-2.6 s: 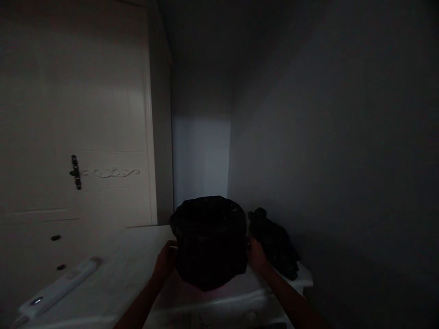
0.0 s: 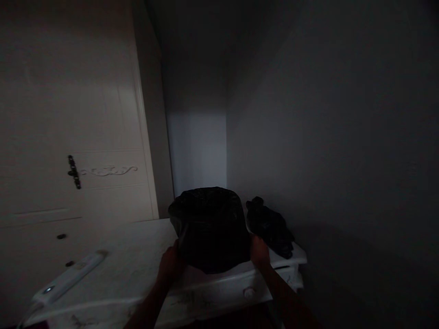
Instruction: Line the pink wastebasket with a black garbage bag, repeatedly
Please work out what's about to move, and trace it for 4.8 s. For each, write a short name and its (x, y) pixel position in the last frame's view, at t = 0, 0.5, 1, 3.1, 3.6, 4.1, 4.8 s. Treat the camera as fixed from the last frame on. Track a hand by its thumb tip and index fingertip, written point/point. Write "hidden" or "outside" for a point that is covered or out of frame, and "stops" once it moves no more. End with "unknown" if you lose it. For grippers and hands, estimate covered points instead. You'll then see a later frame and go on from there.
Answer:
black garbage bag: (210, 229) (210, 229) (210, 230) (210, 230) (210, 229) (211, 229) (208, 211)
left hand: (181, 253)/(182, 244) (181, 253)/(182, 243) (181, 253)/(181, 244) (181, 254)/(182, 244) (172, 248)/(166, 231) (178, 206)/(174, 209) (175, 183)/(177, 191)
right hand: (253, 241)/(247, 239) (254, 241)/(247, 239) (255, 242)/(247, 238) (254, 242)/(246, 240) (252, 239)/(247, 239) (256, 202)/(244, 211) (235, 178)/(235, 181)

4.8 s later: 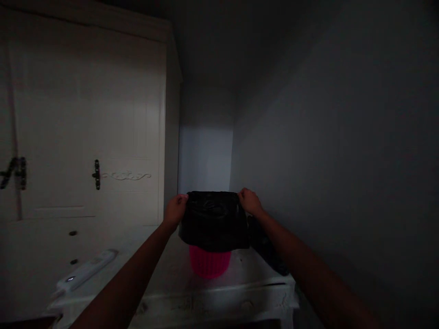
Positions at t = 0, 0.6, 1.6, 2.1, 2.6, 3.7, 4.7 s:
black garbage bag: (215, 220) (208, 207) (133, 223) (148, 237) (144, 239) stops
black garbage bag: (265, 249) (265, 249) (265, 249) (263, 236) (262, 229) (210, 207) (221, 222)
left hand: (189, 193)/(189, 200) (191, 202)/(191, 206) (110, 234)/(104, 240) (148, 247)/(145, 247) (207, 232)/(211, 224) (212, 235)/(215, 230) (216, 214)/(209, 217)
right hand: (239, 193)/(239, 195) (205, 170)/(205, 173) (243, 188)/(240, 186) unknown

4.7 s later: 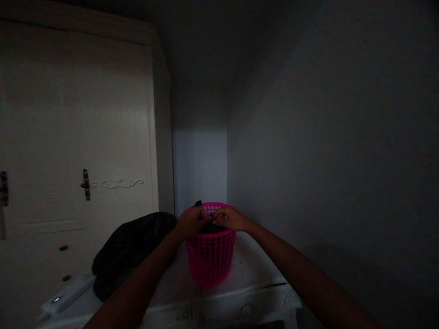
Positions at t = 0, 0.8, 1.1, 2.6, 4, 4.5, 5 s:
black garbage bag: (211, 227) (211, 221) (211, 222) (202, 239) (219, 234) (215, 241) (212, 247)
left hand: (210, 217)/(203, 221) (197, 212)/(199, 209) (198, 210)/(199, 206) (165, 230)/(164, 225) (192, 211)/(193, 213) unknown
right hand: (211, 225)/(212, 224) (221, 216)/(219, 216) (225, 215)/(223, 216) (249, 236)/(248, 231) (244, 213)/(241, 210) unknown

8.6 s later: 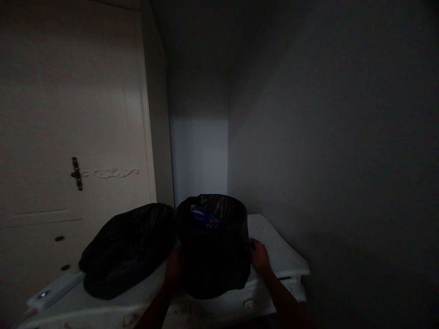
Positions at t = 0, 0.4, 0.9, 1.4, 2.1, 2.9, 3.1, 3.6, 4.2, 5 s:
black garbage bag: (213, 246) (213, 246) (213, 246) (213, 246) (213, 246) (213, 246) (213, 246) (213, 246) (213, 246) (214, 235)
left hand: (188, 250)/(192, 248) (187, 250)/(191, 248) (188, 251)/(192, 249) (189, 250)/(192, 247) (188, 250)/(192, 248) (189, 250)/(192, 249) (189, 249)/(191, 249) (189, 251)/(193, 249) (188, 249)/(191, 246) (180, 208)/(178, 201)
right hand: (246, 244)/(245, 249) (247, 244)/(245, 249) (246, 244)/(245, 248) (246, 244)/(244, 248) (246, 244)/(245, 249) (246, 243)/(245, 249) (246, 243)/(245, 249) (246, 243)/(245, 249) (246, 244)/(245, 250) (244, 235)/(243, 240)

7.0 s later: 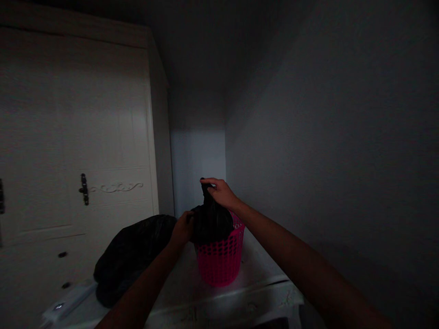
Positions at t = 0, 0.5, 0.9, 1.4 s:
black garbage bag: (211, 220) (211, 207) (215, 202) (218, 215)
left hand: (194, 218)/(196, 214) (176, 192)/(172, 178) (200, 188)/(196, 168) (205, 209)/(201, 198)
right hand: (208, 189)/(198, 181) (246, 179)/(243, 174) (212, 204)/(213, 178) (212, 212)/(203, 193)

